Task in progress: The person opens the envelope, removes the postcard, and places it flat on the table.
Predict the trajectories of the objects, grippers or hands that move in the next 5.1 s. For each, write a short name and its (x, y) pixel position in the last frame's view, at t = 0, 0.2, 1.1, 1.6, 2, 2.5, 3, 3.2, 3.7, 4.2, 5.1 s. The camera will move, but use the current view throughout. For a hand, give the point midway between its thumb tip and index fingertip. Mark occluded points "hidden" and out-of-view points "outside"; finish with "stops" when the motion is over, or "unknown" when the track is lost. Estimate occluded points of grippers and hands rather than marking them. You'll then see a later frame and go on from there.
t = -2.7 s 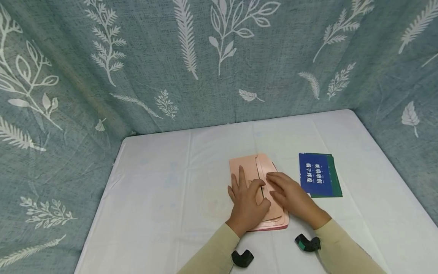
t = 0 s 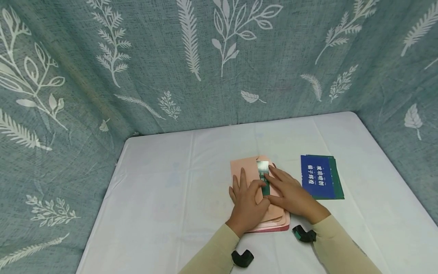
green postcard with white text: (264, 177) (265, 178) (268, 179) (269, 179) (270, 180) (271, 180) (272, 182) (274, 182) stops
right hand: (255, 183) (256, 183) (262, 182) (263, 182) (265, 183) (267, 183) (271, 184) (272, 184) (276, 177) (281, 171) (280, 176)

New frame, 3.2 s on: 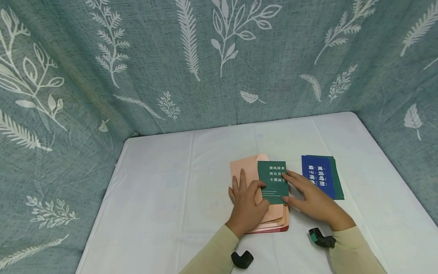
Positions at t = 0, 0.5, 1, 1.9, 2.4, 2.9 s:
green postcard with white text: (273, 182) (274, 181) (274, 181) (276, 180) (282, 176) hidden
right hand: (272, 184) (275, 178) (281, 171) (279, 176) (286, 173) unknown

